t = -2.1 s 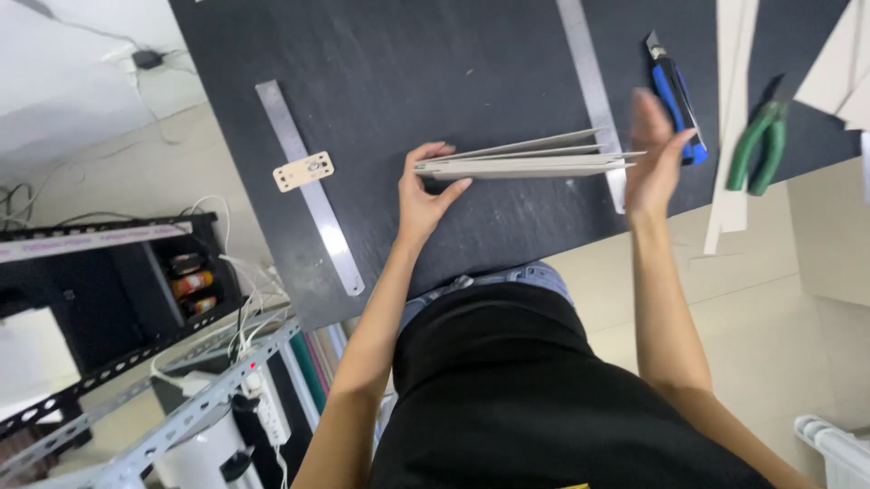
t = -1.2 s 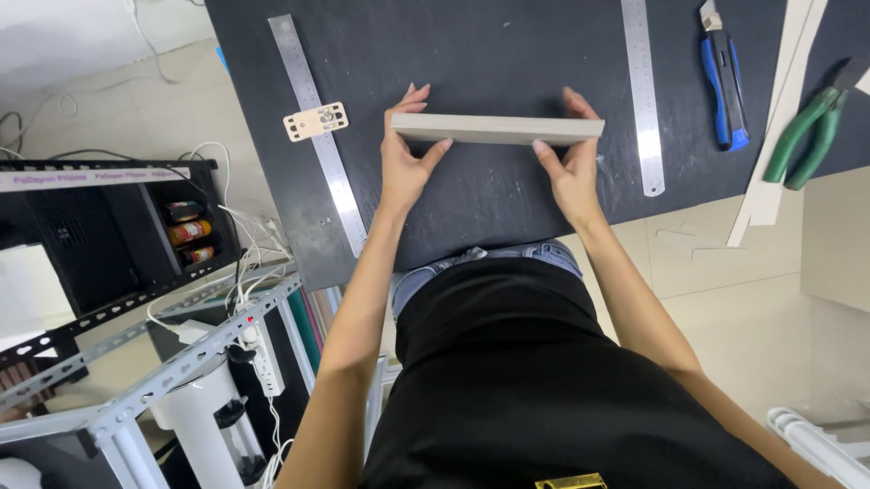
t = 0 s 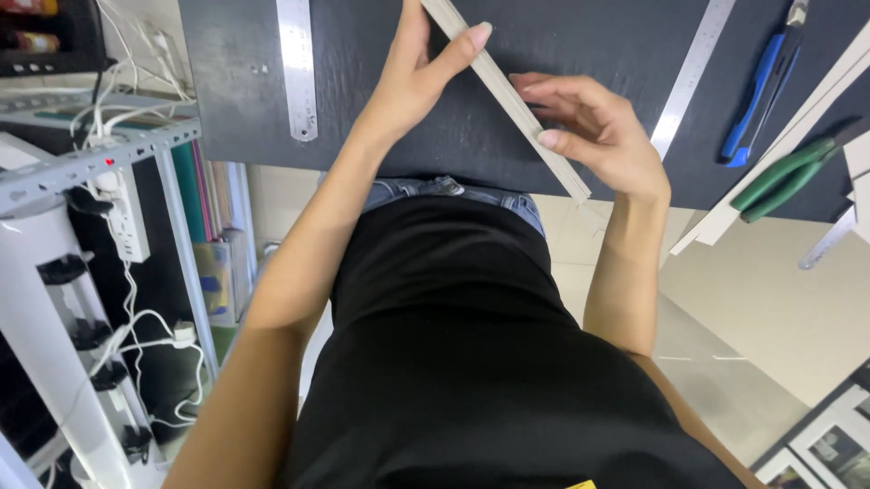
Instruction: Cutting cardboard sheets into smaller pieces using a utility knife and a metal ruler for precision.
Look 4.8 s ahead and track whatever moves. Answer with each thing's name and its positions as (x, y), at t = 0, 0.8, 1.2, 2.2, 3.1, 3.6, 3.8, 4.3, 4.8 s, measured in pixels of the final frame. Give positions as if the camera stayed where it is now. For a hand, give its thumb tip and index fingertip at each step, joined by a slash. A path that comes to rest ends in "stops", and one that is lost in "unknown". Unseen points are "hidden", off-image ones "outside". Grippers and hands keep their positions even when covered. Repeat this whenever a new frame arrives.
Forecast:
stack of cardboard pieces: (500, 90) (519, 86) (520, 85) (516, 82) (507, 76) (494, 104) (524, 59) outside outside
metal ruler with wooden stop: (295, 48) (295, 48) (295, 48) (295, 48) (295, 48) (295, 48) (295, 48) (295, 48) outside
left hand: (482, 32)/(462, 3) (480, 29)/outside (481, 30)/outside (480, 29)/outside (470, 25)/outside (492, 16)/outside outside outside outside
right hand: (539, 138)/(529, 95) (546, 141)/(550, 101) (557, 125)/(549, 98) (547, 134)/(544, 103) (549, 119)/(551, 87) (541, 187)/(570, 133) (589, 119)/(619, 108) outside outside

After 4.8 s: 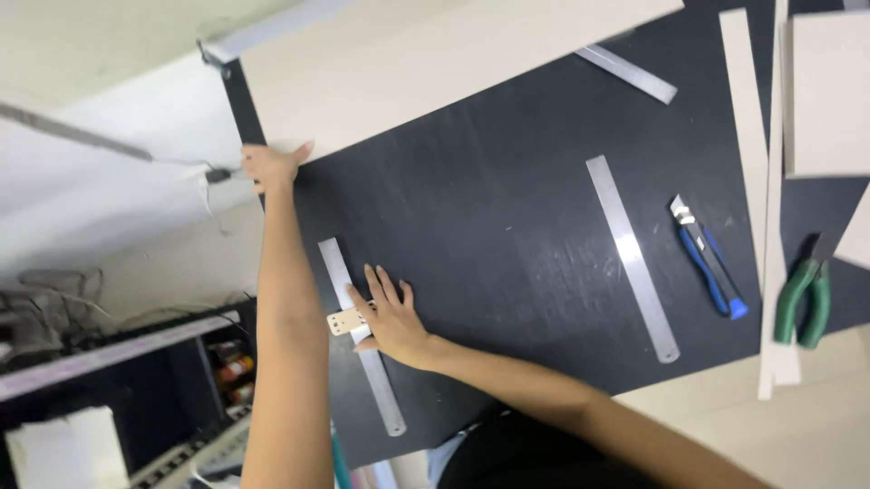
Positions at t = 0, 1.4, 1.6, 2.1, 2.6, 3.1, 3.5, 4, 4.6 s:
metal ruler with wooden stop: (362, 337) (520, 442) (455, 458) (258, 473) (184, 432) (201, 387) (208, 359) (219, 348) (227, 438)
long cardboard sheet: (442, 57) (487, 330) (499, 358) (490, 276) (427, 338) (392, 361) (404, 368) (404, 368) (395, 382)
blue utility knife: (708, 261) (708, 261) (708, 261) (708, 261) (433, 345) (404, 347) (310, 361) (310, 396) (353, 380)
left hand: (309, 145)/(246, 149) (333, 430)/(288, 411) (419, 410)/(425, 394) (272, 432)/(274, 403) (248, 371)/(233, 374) (281, 329)/(271, 318) (304, 305)/(278, 304) (307, 299)/(294, 283) (309, 396)/(294, 354)
right hand: (363, 343)/(347, 288) (502, 393)/(499, 357) (453, 433)/(439, 403) (669, 259)/(681, 250) (440, 334)/(446, 339) (408, 338)/(415, 340) (331, 371)/(331, 332) (320, 387)/(325, 342) (362, 373)/(379, 345)

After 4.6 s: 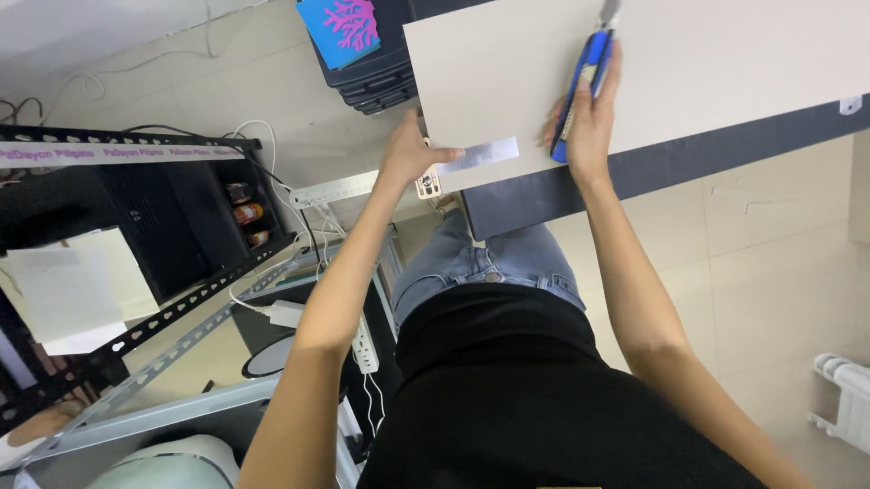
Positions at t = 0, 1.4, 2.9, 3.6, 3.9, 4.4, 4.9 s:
metal ruler with wooden stop: (405, 173) (405, 209) (380, 71) (401, 139) (416, 178) (414, 180) (386, 200)
long cardboard sheet: (666, 68) (702, 36) (689, 27) (689, 27) (689, 27) (689, 27) (643, 26)
blue utility knife: (586, 84) (815, 58) (512, 53) (601, 86) (594, 73) (547, 180) (838, 61)
left hand: (462, 154)/(426, 115) (460, 203)/(450, 171) (443, 37)/(400, 15) (456, 108)/(418, 74) (477, 156)/(430, 116) (477, 150)/(437, 122) (449, 166)/(409, 140)
right hand: (579, 89)/(610, 49) (780, 56)/(811, 38) (521, 80)/(513, 28) (593, 83)/(625, 41) (586, 84)/(618, 43) (555, 209)/(545, 166) (779, 95)/(812, 96)

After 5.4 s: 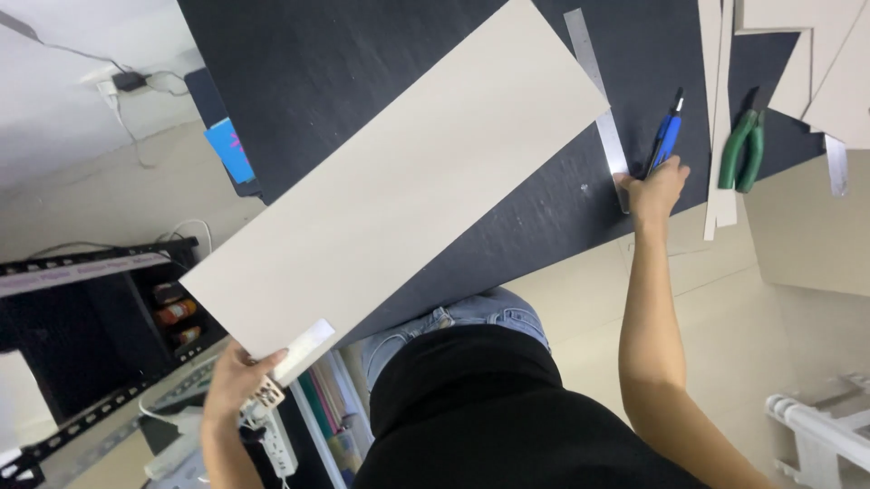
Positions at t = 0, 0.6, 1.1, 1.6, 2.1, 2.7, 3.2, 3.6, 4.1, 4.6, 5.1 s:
metal ruler with wooden stop: (253, 399) (253, 302) (395, 179) stops
long cardboard sheet: (401, 183) (425, 163) stops
blue utility knife: (666, 139) (707, 124) (582, 125) (587, 146) (584, 143) (583, 140) (582, 140) (583, 136) (520, 28) (520, 20) (597, 118)
plain metal ruler: (602, 113) (684, 100) (518, 100) (523, 115) (534, 96) (530, 94) (530, 93) (531, 94) (527, 92) (530, 96) (533, 96)
left hand: (285, 351)/(263, 328) (260, 243)/(223, 242) (437, 127)/(424, 87) (528, 133)/(499, 81) (549, 139)/(503, 56) stops
right hand: (617, 174)/(655, 166) (650, 154)/(675, 145) (573, 145)/(588, 148) (602, 173)/(598, 137) (601, 174)/(596, 136) (609, 173)/(593, 135) (611, 174)/(593, 133) (610, 169)/(594, 129) (539, 56)/(523, 21) (551, 52)/(522, 16) (614, 126)/(591, 102)

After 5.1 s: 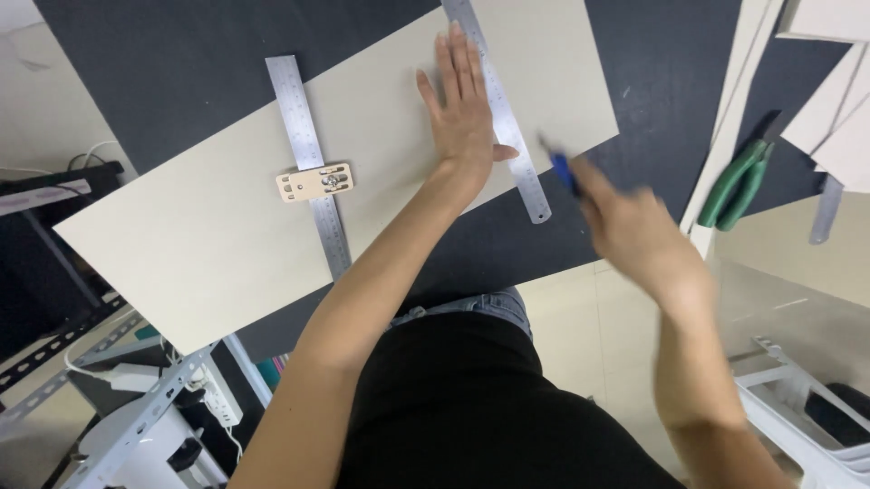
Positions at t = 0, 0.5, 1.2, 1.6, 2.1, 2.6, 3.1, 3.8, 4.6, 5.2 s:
long cardboard sheet: (364, 156) (364, 156) (364, 156) (364, 156) (364, 156) (364, 156) (364, 156) (364, 156) (307, 151) (368, 147)
blue utility knife: (564, 173) (495, 70) (482, 31) (556, 228) (477, 25) (586, 212) (487, 48) (484, 74) (545, 159) (394, 224)
plain metal ruler: (499, 102) (499, 101) (496, 99) (501, 110) (493, 98) (496, 104) (494, 125) (492, 129) (486, 113) (313, 188)
left hand: (511, 154)/(467, 39) (507, 153)/(467, 40) (504, 153)/(466, 41) (511, 153)/(467, 42) (505, 153)/(467, 43) (511, 154)/(465, 44) (515, 178)/(466, 76) (513, 179)/(464, 77) (167, 264)/(109, 270) (239, 248)/(173, 235)
right hand: (582, 192)/(563, 147) (538, 126)/(500, 66) (510, 72)/(481, 14) (579, 247)/(557, 203) (498, 71)/(476, 12) (594, 217)/(570, 170) (503, 75)/(492, 15) (504, 102)/(484, 43) (525, 200)/(562, 187) (358, 256)/(383, 234)

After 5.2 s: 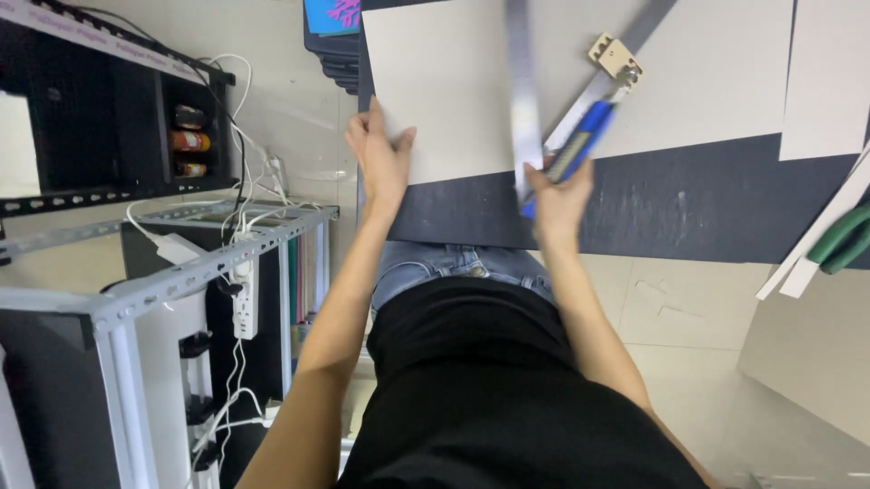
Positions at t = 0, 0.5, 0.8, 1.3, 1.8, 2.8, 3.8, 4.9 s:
long cardboard sheet: (578, 75) (544, 97) stops
blue utility knife: (578, 144) (479, 179) (472, 190) (470, 196) (475, 193) (474, 193) (464, 105) (447, 35)
plain metal ruler: (523, 88) (441, 116) (439, 120) (447, 115) stops
left hand: (409, 133)/(371, 95) (446, 150)/(428, 66) (442, 170)/(427, 70) (449, 167)/(432, 63) (455, 170)/(440, 59) (457, 173)/(442, 60) (449, 167)/(441, 57) (447, 168)/(442, 57)
right hand: (527, 166)/(559, 153) (475, 203)/(492, 170) (474, 227)/(479, 188) (475, 238)/(473, 194) (484, 242)/(476, 189) (482, 245)/(473, 188) (475, 136)/(463, 92) (458, 57)/(450, 19)

